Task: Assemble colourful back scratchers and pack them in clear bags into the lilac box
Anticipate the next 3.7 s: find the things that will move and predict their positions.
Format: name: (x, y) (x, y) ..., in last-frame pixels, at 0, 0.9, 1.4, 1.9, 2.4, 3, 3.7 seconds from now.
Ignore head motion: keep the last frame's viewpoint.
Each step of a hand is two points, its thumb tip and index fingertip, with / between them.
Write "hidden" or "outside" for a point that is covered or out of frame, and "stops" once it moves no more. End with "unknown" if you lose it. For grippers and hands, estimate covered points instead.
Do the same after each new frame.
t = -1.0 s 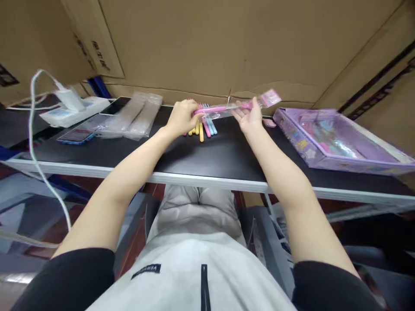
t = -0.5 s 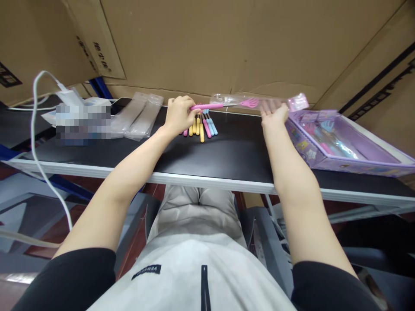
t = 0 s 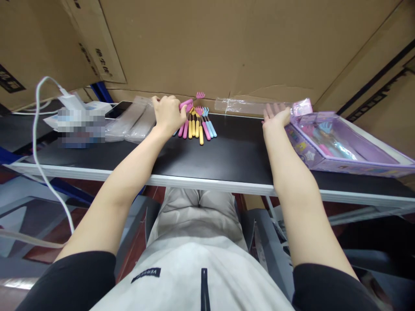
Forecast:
pink back scratcher: (190, 102) (188, 118) (188, 119) hidden hidden hidden hidden
clear plastic bag: (259, 108) (255, 109) (234, 121) (218, 157) (214, 160) (219, 160) (198, 161)
small pink label card: (302, 107) (295, 103) (263, 97) (209, 113) (205, 116) (205, 116) (208, 121)
left hand: (185, 105)/(183, 108) (198, 132)/(195, 133) (198, 123)/(194, 127) (205, 118)/(204, 118) (200, 117)/(201, 111) (204, 120)/(202, 108) (201, 126)/(203, 108)
right hand: (288, 108)/(280, 103) (279, 96)/(265, 96) (249, 96)/(243, 102) (206, 123)/(204, 124) (203, 124)/(204, 124) (209, 121)/(208, 114) (211, 120)/(214, 118)

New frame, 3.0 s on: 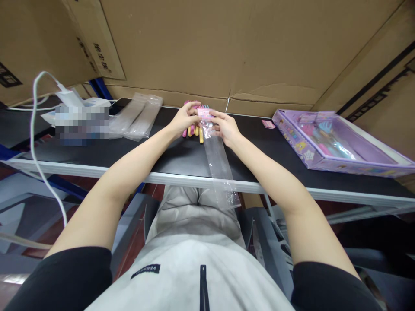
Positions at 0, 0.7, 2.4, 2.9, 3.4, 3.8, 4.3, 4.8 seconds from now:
clear plastic bag: (218, 158) (198, 159) (202, 152) (202, 151) (200, 140) (198, 144) (211, 118) (150, 98)
small pink label card: (205, 114) (207, 118) (268, 123) stops
left hand: (204, 118)/(202, 105) (201, 124)/(203, 106) (195, 117)/(190, 110) (198, 118)/(191, 111) (191, 115)/(187, 102) (199, 113)/(198, 100) (212, 132)/(216, 107) (161, 99)/(153, 87)
right hand: (209, 119)/(207, 113) (210, 118)/(213, 116) (279, 123)/(278, 118) (276, 124)/(272, 120) (258, 109)/(258, 102) (207, 129)/(197, 110) (217, 112)/(221, 91) (221, 117)/(230, 90)

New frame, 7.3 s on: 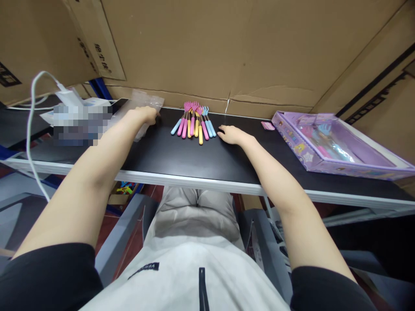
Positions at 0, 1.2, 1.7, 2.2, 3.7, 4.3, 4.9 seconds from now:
stack of clear plastic bags: (141, 115) (138, 112) (132, 115) (135, 116) stops
left hand: (154, 124)/(159, 117) (160, 118)/(160, 110) (161, 118)/(160, 110) (180, 111)/(181, 109) (180, 119)/(183, 120) stops

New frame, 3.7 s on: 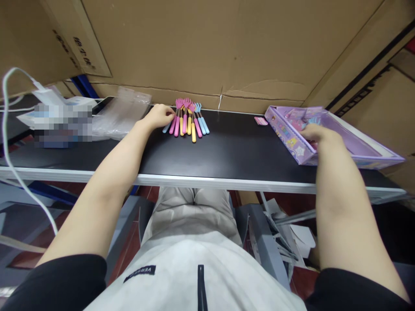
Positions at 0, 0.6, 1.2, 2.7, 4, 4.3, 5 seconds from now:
lilac back scratcher: hidden hidden (322, 88) (224, 103) (214, 101) (188, 92) (193, 110)
clear plastic bag: hidden hidden (323, 73) (234, 97) hidden (260, 101) (247, 107)
small pink label card: hidden hidden (347, 34) (262, 79) hidden (304, 110) (290, 102)
left hand: (172, 116)/(175, 117) (172, 116)/(175, 118) (172, 117)/(175, 119) (204, 120)/(201, 118) (192, 100)/(191, 99) (181, 92)/(179, 92) (199, 123)/(199, 123)

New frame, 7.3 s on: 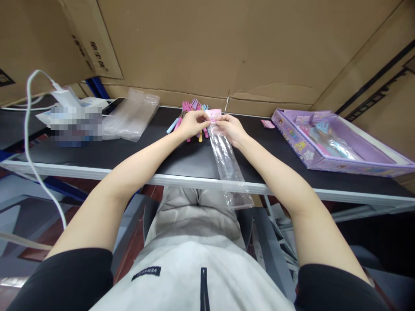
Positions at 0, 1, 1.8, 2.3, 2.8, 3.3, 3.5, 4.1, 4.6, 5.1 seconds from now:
clear plastic bag: (226, 160) (206, 154) (184, 156) (184, 138) (176, 137) (181, 132) (189, 131) (211, 107) (163, 110) (138, 111)
small pink label card: (214, 115) (213, 117) (216, 116) (248, 119) (267, 121) stops
left hand: (211, 123)/(211, 123) (212, 121)/(212, 105) (207, 125)/(209, 106) (184, 108)/(175, 100) (183, 108)/(180, 101) (184, 109)/(183, 93) (191, 108)/(190, 88) (211, 127)/(218, 99) unknown
right hand: (212, 123)/(217, 119) (214, 112)/(219, 113) (224, 116)/(226, 114) unknown

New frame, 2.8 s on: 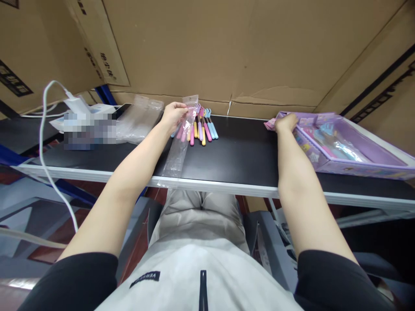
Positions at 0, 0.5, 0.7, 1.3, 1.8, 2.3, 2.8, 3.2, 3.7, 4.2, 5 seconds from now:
clear plastic bag: (181, 141) (185, 136) (193, 135) (216, 113) (168, 115) (144, 116) (143, 111) (143, 119) stops
left hand: (187, 112)/(184, 106) (188, 113)/(187, 98) (195, 112)/(194, 94) (214, 131)/(221, 103) unknown
right hand: (275, 124)/(282, 120) (253, 115)/(258, 105) (222, 117)/(218, 98) (233, 106)/(230, 91) (238, 123)/(234, 109) (235, 132)/(229, 120) (230, 141)/(224, 136) (230, 142)/(224, 137) (231, 141)/(225, 136) (294, 106)/(300, 100) (305, 140)/(313, 143)

